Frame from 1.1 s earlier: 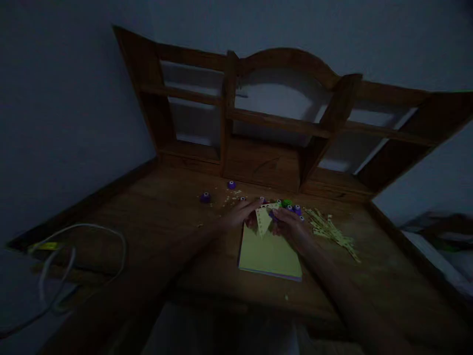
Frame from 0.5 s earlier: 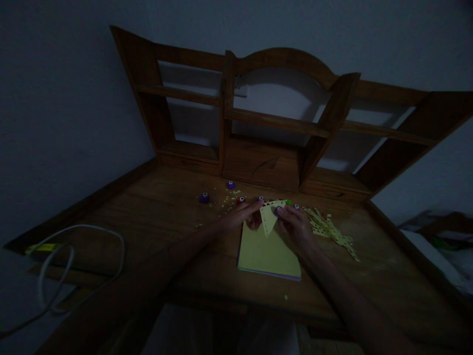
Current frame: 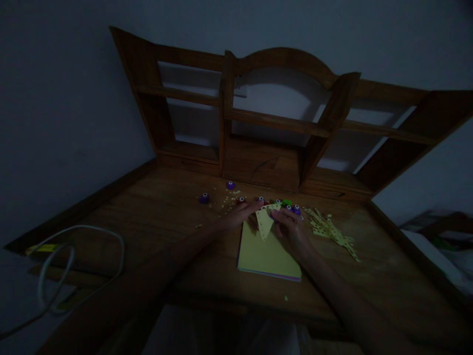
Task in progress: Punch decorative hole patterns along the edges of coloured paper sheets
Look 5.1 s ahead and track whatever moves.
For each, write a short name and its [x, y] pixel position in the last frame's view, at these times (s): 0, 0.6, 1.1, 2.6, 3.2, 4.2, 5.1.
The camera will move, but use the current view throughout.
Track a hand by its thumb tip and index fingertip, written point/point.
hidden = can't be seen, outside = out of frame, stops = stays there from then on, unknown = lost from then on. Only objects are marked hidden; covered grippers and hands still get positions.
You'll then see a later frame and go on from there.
small punched yellow paper square: [265, 220] [258, 220] [258, 215] [262, 199] [261, 202] [270, 202] [266, 198]
purple craft punch: [272, 214] [266, 214] [269, 213] [271, 214] [268, 224] stops
left hand: [262, 203]/[267, 212] [265, 209]/[263, 216] [262, 206]/[259, 212] [255, 194]/[252, 195] [252, 196]/[246, 198] [258, 197]/[252, 200] [262, 202]/[258, 200]
right hand: [274, 213]/[276, 220] [269, 214]/[267, 218] [271, 212]/[268, 214] [267, 216]/[266, 213] [262, 224]/[262, 222] [285, 206]/[283, 208] [283, 207]/[284, 197]

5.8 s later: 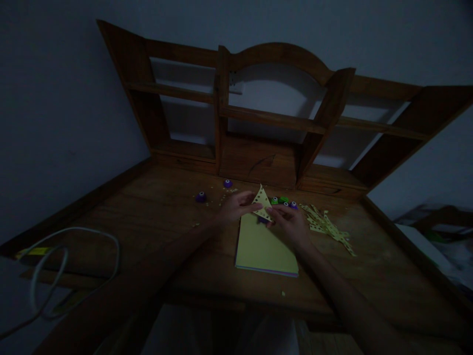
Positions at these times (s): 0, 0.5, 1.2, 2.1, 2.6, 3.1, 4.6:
small punched yellow paper square: [262, 201] [248, 191] [250, 193] [247, 194] [249, 194] [257, 210] [257, 210]
green craft punch: hidden hidden hidden hidden [272, 184] [281, 203] [270, 207]
left hand: [262, 208]/[261, 200] [250, 191]/[249, 190] [249, 191]/[251, 192] [248, 190]/[249, 192] [249, 191]/[250, 192] [259, 204]/[259, 206] [262, 206]/[255, 206]
right hand: [269, 209]/[265, 211] [284, 203]/[285, 195] [275, 201]/[277, 202] [271, 200]/[266, 196] [272, 186]/[269, 184] [277, 209]/[277, 194] [274, 208]/[272, 202]

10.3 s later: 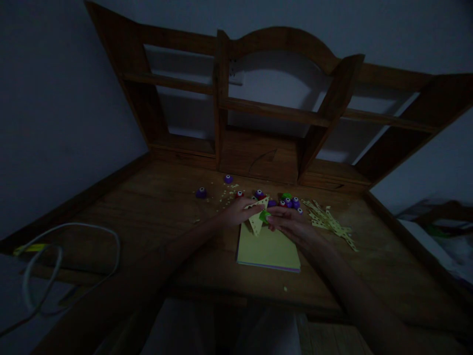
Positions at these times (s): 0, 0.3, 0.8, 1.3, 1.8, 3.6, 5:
small punched yellow paper square: [257, 216] [260, 211] [261, 212] [263, 213] [264, 215] [263, 205] [262, 204]
green craft punch: [265, 216] [267, 212] [267, 214] [268, 214] [270, 214] [271, 211] [268, 207]
left hand: [265, 206]/[257, 216] [262, 204]/[261, 210] [265, 208]/[264, 213] [264, 208]/[263, 214] [265, 210]/[263, 217] [281, 221]/[281, 210] [264, 198]/[260, 206]
right hand: [268, 221]/[265, 214] [271, 218]/[268, 209] [267, 220]/[267, 215] [268, 218]/[267, 212] [270, 218]/[268, 211] [269, 216]/[271, 211] [271, 208]/[269, 204]

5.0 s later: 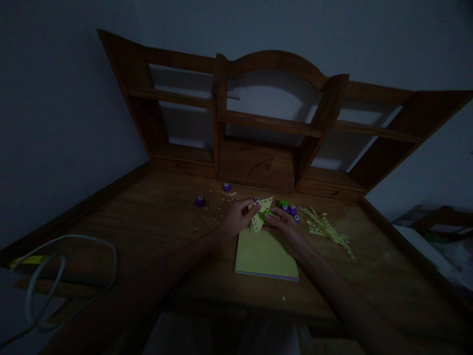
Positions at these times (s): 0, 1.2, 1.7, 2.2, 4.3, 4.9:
small punched yellow paper square: [259, 212] [254, 194] [250, 190] [264, 208] hidden hidden
green craft punch: [265, 215] [282, 208] [272, 224] stops
bunch of punched yellow paper strips: [325, 229] [325, 229] [325, 229] [325, 229] [326, 217] [343, 214]
left hand: [261, 206]/[258, 214] [249, 194]/[252, 189] [245, 188]/[244, 191] [259, 203]/[257, 206] [249, 199]/[252, 204] [250, 198]/[252, 203]
right hand: [268, 217]/[266, 212] [288, 201]/[279, 206] [274, 214]/[273, 217] [277, 211]/[275, 209] [317, 230]/[319, 214] [333, 208]/[329, 204]

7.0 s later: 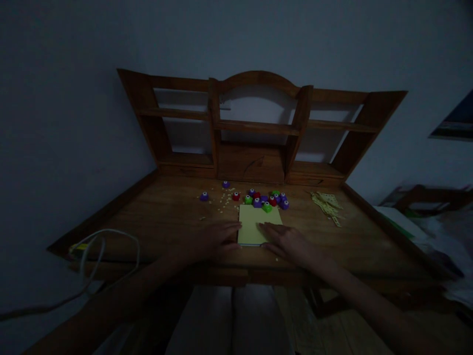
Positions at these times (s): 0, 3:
right hand: [267, 245]/[259, 225] [268, 232]/[268, 233]

